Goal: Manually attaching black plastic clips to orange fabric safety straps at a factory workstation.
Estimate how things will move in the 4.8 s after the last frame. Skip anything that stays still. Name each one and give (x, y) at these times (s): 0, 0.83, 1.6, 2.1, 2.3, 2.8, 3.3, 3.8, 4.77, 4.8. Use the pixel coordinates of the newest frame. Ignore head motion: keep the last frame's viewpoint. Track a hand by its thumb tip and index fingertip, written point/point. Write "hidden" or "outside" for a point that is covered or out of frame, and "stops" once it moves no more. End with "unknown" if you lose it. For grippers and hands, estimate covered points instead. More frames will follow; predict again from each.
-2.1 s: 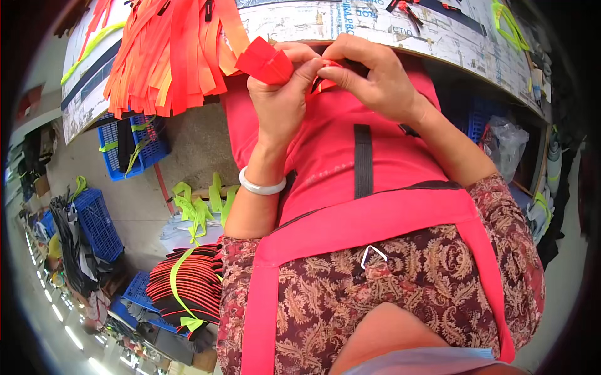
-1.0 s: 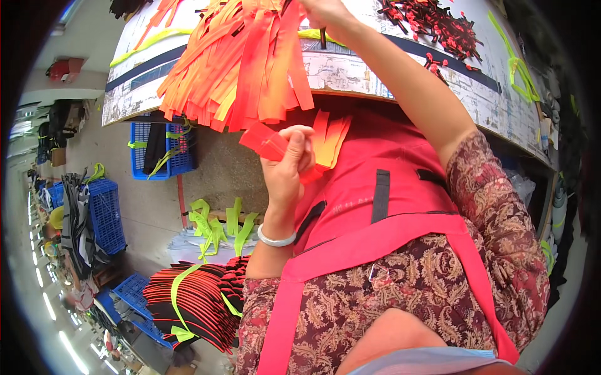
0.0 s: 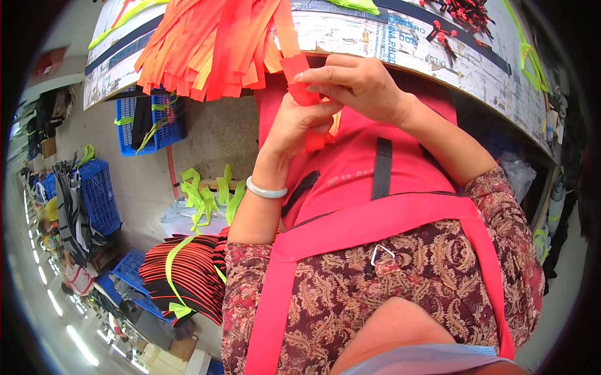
bunch of orange fabric straps: (301, 84) (265, 71) (325, 99) (334, 93) (311, 92) (311, 93) (301, 93) (314, 96) (282, 91) (282, 91)
orange fabric strap: hidden (321, 72) (341, 94) (341, 139) (334, 135) (335, 128) (336, 123) (338, 129) (326, 122) (326, 122)
black and red plastic clip: hidden hidden (371, 128) (362, 116) (347, 105) (352, 89) (357, 104) (356, 108) (334, 122) (334, 122)
left hand: (338, 106)/(330, 95) (315, 77)/(319, 71) (353, 98)/(345, 89) (361, 107)/(362, 105) (342, 104)/(344, 101) (342, 100)/(344, 90) (335, 104)/(339, 94) (340, 105)/(347, 103) (318, 100)/(326, 96) (318, 101)/(326, 97)
right hand: (322, 87)/(304, 77) (335, 65)/(329, 55) (339, 86)/(339, 99) (350, 50)/(342, 65) (372, 37)/(365, 50) (359, 64)/(346, 71) (355, 90)/(344, 92) (351, 95)/(346, 99) (345, 107)/(341, 106) (344, 108)/(342, 108)

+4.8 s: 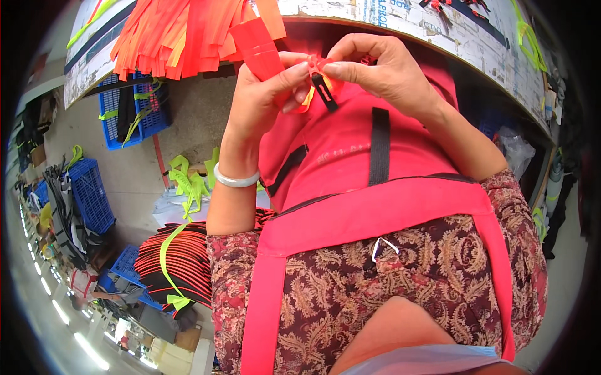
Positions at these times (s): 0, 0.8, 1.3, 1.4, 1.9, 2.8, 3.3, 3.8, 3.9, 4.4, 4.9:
bunch of orange fabric straps: (261, 56) (264, 57) (285, 68) (282, 69) (284, 74) (297, 75) (300, 62) (286, 61) (278, 57) (249, 84) (287, 63)
orange fabric strap: (312, 86) (309, 86) (315, 72) (314, 74) (315, 74) (318, 74) (322, 63) (320, 62) (324, 65) outside (281, 5)
black and red plastic clip: (321, 86) (325, 87) (340, 92) (339, 97) (328, 95) (327, 98) (330, 88) (331, 86) (326, 80) outside hidden
left hand: (302, 64)/(311, 60) (307, 67)/(315, 61) (319, 75)/(323, 64) (318, 76)/(322, 65) (323, 77)/(326, 64) (324, 81)/(327, 70) (326, 67)/(328, 52) (312, 71)/(317, 62) (314, 69)/(316, 64) (299, 79)/(299, 81) (321, 67)/(315, 60)
right hand: (332, 68)/(329, 70) (327, 69)/(327, 68) (329, 79)/(327, 64) (327, 85)/(325, 65) (328, 81)/(326, 70) (326, 79)/(326, 67) (331, 69)/(329, 55) (332, 71)/(332, 60) (332, 76)/(333, 66) outside (289, 47)/(286, 40)

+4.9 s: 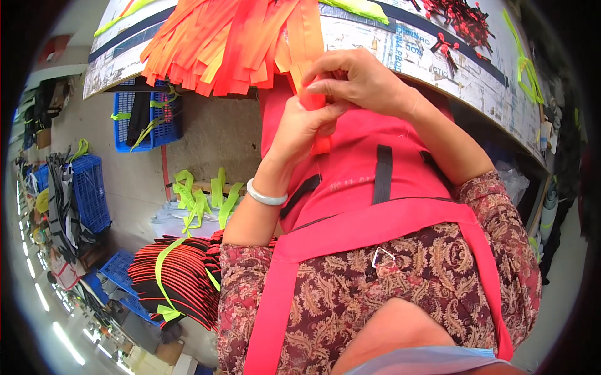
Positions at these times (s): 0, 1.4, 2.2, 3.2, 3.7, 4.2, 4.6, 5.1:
bunch of orange fabric straps: (313, 99) (300, 105) (321, 89) (313, 84) (314, 86) (292, 86) (289, 87) (295, 92)
orange fabric strap: hidden (326, 124) (335, 122) (331, 132) (330, 134) (332, 124) (347, 107) (345, 121)
black and red plastic clip: hidden hidden (357, 80) (343, 95) (359, 109) (342, 105) (339, 116) (338, 127)
left hand: (341, 107)/(336, 100) (327, 97)/(323, 100) (335, 92)/(337, 87) (339, 91)/(346, 89) (342, 97)/(349, 93) (326, 87)/(333, 82) (321, 90)/(330, 90) (325, 101)/(333, 100)
right hand: (317, 86)/(314, 79) (331, 104)/(334, 108) (359, 70)/(346, 73) (351, 87)/(341, 84) (356, 97)/(340, 85) (361, 90)/(355, 85) (355, 86)/(349, 93) (347, 112)/(348, 116)

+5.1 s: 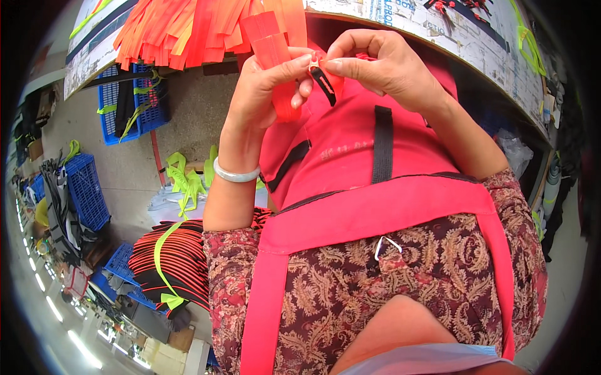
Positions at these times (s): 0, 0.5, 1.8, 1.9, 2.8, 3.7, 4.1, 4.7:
bunch of orange fabric straps: (270, 51) (275, 55) (270, 52) (271, 54) (274, 55) (300, 72) (302, 78) (304, 70)
orange fabric strap: (331, 77) (332, 78) (320, 77) (321, 80) (331, 81) (318, 74) (319, 78) (325, 68)
black and red plastic clip: (323, 83) (334, 89) (326, 78) (326, 83) (327, 83) (327, 92) (326, 95) (328, 90)
left hand: (305, 56)/(316, 56) (311, 66)/(316, 67) (301, 61)/(310, 61) (300, 64)/(311, 66) (310, 67)/(315, 69) (326, 79)/(328, 68) (325, 81)/(331, 76) (326, 76)/(332, 68)
right hand: (331, 65)/(334, 71) (336, 74)/(335, 75) (327, 68)/(327, 69) (326, 73)/(325, 74) (330, 70)/(333, 73) (326, 81)/(327, 67) (327, 82)/(332, 71) (330, 75)/(336, 64)

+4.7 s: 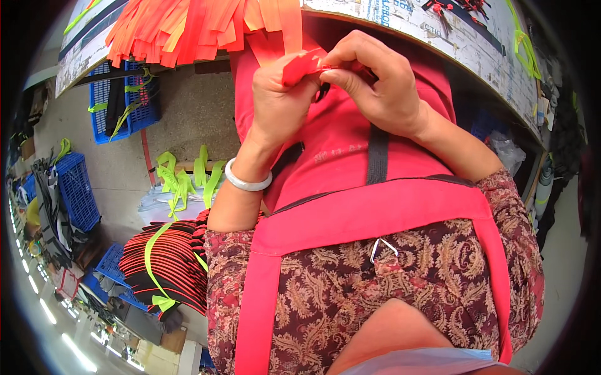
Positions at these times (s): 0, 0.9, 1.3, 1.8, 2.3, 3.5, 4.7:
bunch of orange fabric straps: (299, 68) (309, 55) (291, 53) (283, 66) (171, 67) (258, 52) (261, 50)
orange fabric strap: (321, 67) (330, 56) (324, 60) (313, 59) (305, 26) outside outside
orange fabric strap: hidden hidden hidden hidden hidden (283, 64) (303, 82)
black and red plastic clip: (323, 90) (338, 77) (330, 81) (318, 82) hidden hidden outside
left hand: (322, 76)/(328, 67) (331, 66)/(335, 63) (325, 60)/(325, 49) (318, 62)/(315, 61) (211, 35)/(217, 29) (280, 39)/(274, 36) (292, 45)/(298, 50)
right hand: (326, 75)/(333, 64) (335, 59)/(338, 49) (339, 60)/(341, 50) (323, 71)/(330, 62) (299, 50)/(290, 41) (297, 31)/(301, 33) (345, 33)/(332, 41)

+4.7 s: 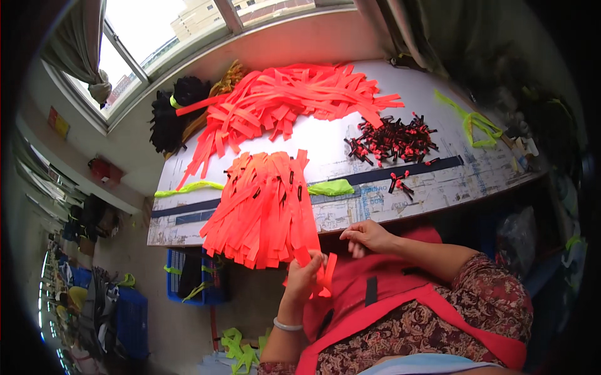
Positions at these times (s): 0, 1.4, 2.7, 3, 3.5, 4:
bunch of orange fabric straps: (303, 258) (320, 241) (302, 246) (302, 249) stops
orange fabric strap: (328, 272) (331, 236) (325, 254) (326, 256) (324, 259) (323, 261)
black and red plastic clip: hidden (330, 227) (331, 255) (327, 262) (329, 265) (331, 267)
left hand: (318, 253)/(322, 255) (331, 232)/(336, 229) (319, 243)/(324, 239) (317, 247)/(323, 244) (319, 252)/(323, 249) (319, 255)/(324, 253)
right hand: (348, 234)/(344, 241) (334, 222)/(331, 230) (334, 235)/(331, 239) (330, 245)/(330, 248) (330, 251)/(334, 253) (329, 252)/(332, 255)

